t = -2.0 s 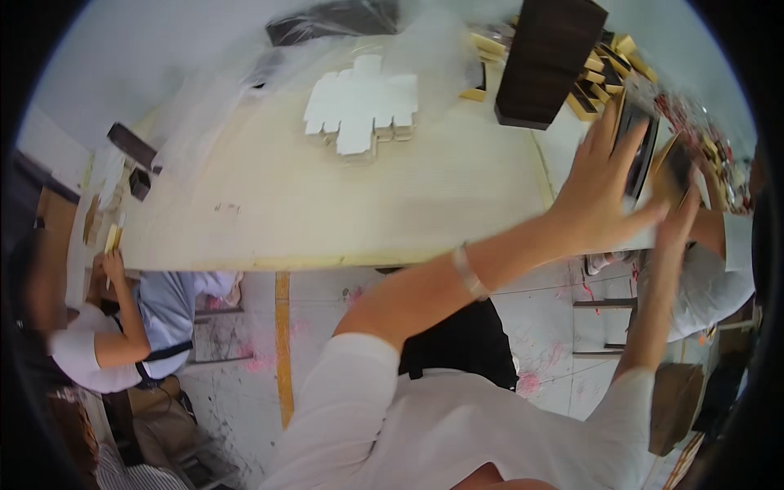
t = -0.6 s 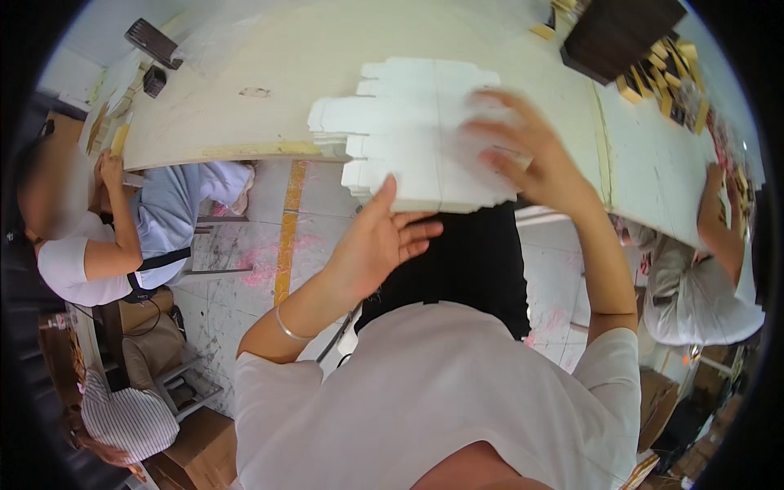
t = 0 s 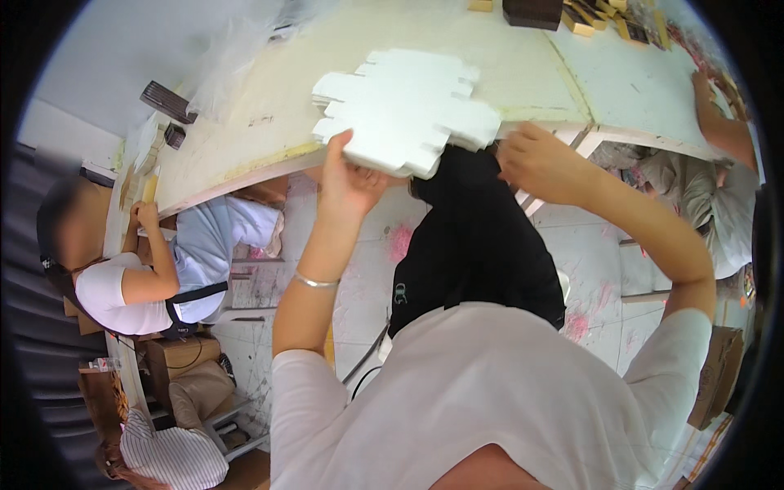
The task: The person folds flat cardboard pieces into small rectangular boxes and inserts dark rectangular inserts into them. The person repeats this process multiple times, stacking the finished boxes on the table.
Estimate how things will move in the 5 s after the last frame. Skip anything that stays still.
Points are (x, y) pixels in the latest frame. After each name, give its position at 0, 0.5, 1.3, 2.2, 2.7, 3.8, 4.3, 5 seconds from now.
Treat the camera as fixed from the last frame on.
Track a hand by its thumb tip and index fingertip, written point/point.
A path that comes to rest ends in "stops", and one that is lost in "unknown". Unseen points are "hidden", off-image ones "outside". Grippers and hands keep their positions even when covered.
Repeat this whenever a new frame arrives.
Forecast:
stack of flat white cardboard blanks: (402, 108) (418, 50) (403, 17) stops
gold and white cardboard box: hidden hidden hidden (461, 93) (468, 90) (447, 110) (432, 112) (451, 107)
left hand: (352, 127)/(368, 136) (385, 77)/(396, 89) (411, 81)/(382, 36) (453, 137)/(448, 120) (449, 113)/(436, 94) (428, 102)/(435, 84) (417, 110)/(425, 85) (432, 153)/(446, 121)
right hand: (511, 171)/(523, 166) (573, 43)/(577, 42) (450, 39)/(449, 36) (485, 134)/(482, 117) (471, 112)/(473, 111) (465, 141)/(457, 122) (453, 121)/(445, 118) (473, 143)/(474, 115)

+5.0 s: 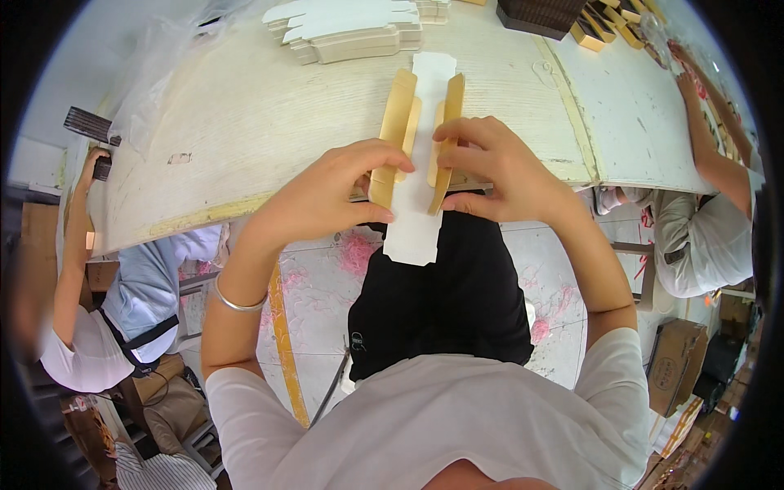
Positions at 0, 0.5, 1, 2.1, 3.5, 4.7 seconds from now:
gold and white cardboard box: (419, 153) (426, 139) (419, 134) (415, 124) (446, 154) (431, 116)
left hand: (391, 219)/(411, 173) (445, 191)/(433, 174) (442, 189)/(424, 167) (444, 183)/(426, 180) (436, 223)/(436, 163) (443, 169)/(439, 162)
right hand: (446, 206)/(450, 168) (453, 194)/(453, 176) (458, 203)/(439, 168) (447, 184)/(440, 167) (481, 176)/(453, 137) (467, 174)/(460, 146)

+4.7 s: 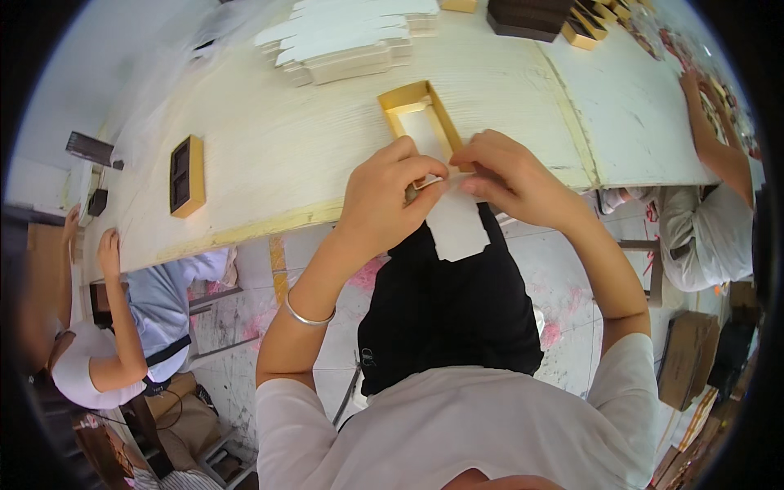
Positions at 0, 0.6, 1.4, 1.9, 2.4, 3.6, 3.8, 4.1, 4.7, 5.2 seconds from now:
gold and white cardboard box: (425, 135) (421, 135) (425, 135) (417, 148) (429, 123) (453, 142) (449, 147) (449, 141) (443, 146) (449, 140)
dark plastic tray insert: hidden hidden hidden hidden hidden (480, 127) (480, 130) (451, 127) stops
left hand: (440, 187)/(436, 180) (442, 180)/(430, 150) (439, 193)/(420, 189) (392, 181)/(414, 87) (409, 167)/(390, 99) (417, 167)/(411, 90) (416, 168)/(410, 89) (413, 164)/(414, 96) (405, 164)/(407, 100) (440, 161)/(416, 86)
right hand: (464, 190)/(456, 162) (466, 183)/(458, 169) (456, 190)/(450, 186) (455, 212)/(451, 201) unknown

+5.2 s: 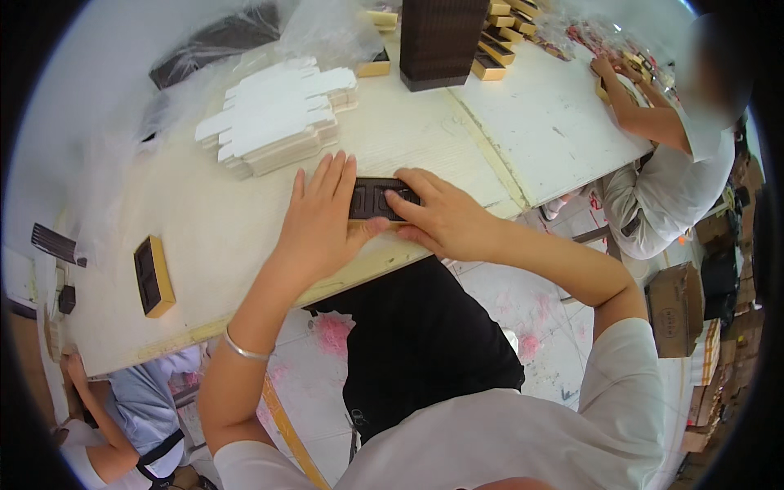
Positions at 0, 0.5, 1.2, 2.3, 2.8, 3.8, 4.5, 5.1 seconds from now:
gold and white cardboard box: (386, 206) (546, 23) hidden hidden hidden hidden hidden hidden
dark plastic tray insert: (386, 198) (546, 15) hidden hidden hidden hidden hidden hidden
gold and white cardboard box: hidden hidden (263, 104) (363, 229) (370, 238) (363, 249) (375, 248) (374, 232)
left hand: (381, 229)/(347, 163) (305, 185)/(282, 138) (248, 142)/(246, 141) (376, 285)/(364, 277) (364, 254)/(341, 238) (336, 236)/(354, 208) (361, 270)/(368, 241) (398, 274)/(385, 262)
right hand: (401, 239)/(393, 201) (564, 67)/(564, 27) (435, 183)/(425, 153) (419, 268)/(403, 256) (382, 284)/(360, 264) (390, 266)/(386, 259) (399, 288)/(408, 262) (397, 274)/(398, 252)

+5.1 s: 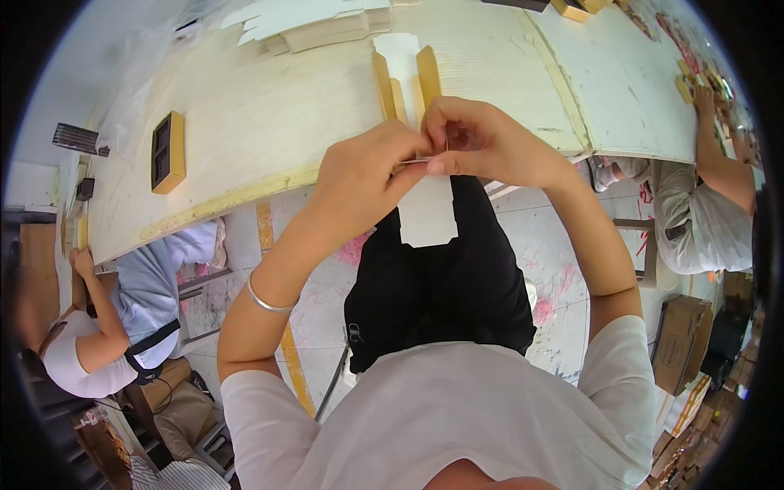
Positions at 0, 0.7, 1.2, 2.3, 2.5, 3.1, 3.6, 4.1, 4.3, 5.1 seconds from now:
gold and white cardboard box: (414, 120) (401, 104) (396, 99) (399, 123) (398, 116) (392, 110) (389, 112) (387, 122) (388, 122) (395, 98)
left hand: (433, 173)/(420, 156) (417, 127)/(403, 117) (411, 163)/(402, 156) (415, 194)/(400, 167) (425, 178)/(412, 165) (411, 155)/(396, 122) (420, 178)/(398, 164) (362, 87)/(364, 78) (366, 89)/(366, 80) (375, 135)/(356, 84)
right hand: (431, 172)/(438, 148) (430, 149)/(429, 128) (433, 174)/(426, 157) (443, 170)/(444, 160) (444, 173)/(434, 149) (427, 158)/(422, 133) (431, 167)/(428, 162) (426, 176)/(435, 163) (430, 177)/(437, 164) unknown

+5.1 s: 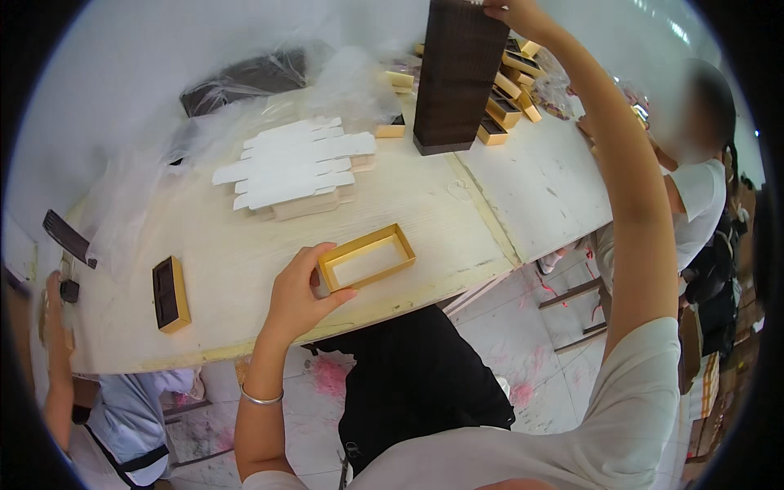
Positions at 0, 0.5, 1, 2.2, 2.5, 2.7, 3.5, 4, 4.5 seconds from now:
gold and white cardboard box: (365, 260) (369, 259) (373, 272) (371, 276) (434, 307) (552, 146) hidden hidden hidden
dark plastic tray insert: hidden (421, 138) (372, 258) (371, 268) (434, 298) (551, 136) hidden hidden hidden
flat white cardboard blank: hidden hidden hidden hidden hidden hidden (280, 156) (288, 159) (365, 292)
left hand: (353, 292)/(333, 249) (357, 293)/(328, 229) (359, 298)/(334, 228) (353, 300)/(343, 252) (333, 302)/(323, 256) (340, 297)/(329, 264) (341, 283)/(332, 267) (336, 277)/(324, 263) (373, 339)/(362, 324)
right hand: (487, 10)/(486, 7) (449, 128)/(416, 102) (364, 239)/(360, 239) (409, 295)/(391, 258) (481, 308)/(461, 287) (581, 149)/(570, 127) (332, 175)/(334, 171) (326, 179)/(327, 174) (425, 316)/(421, 308)

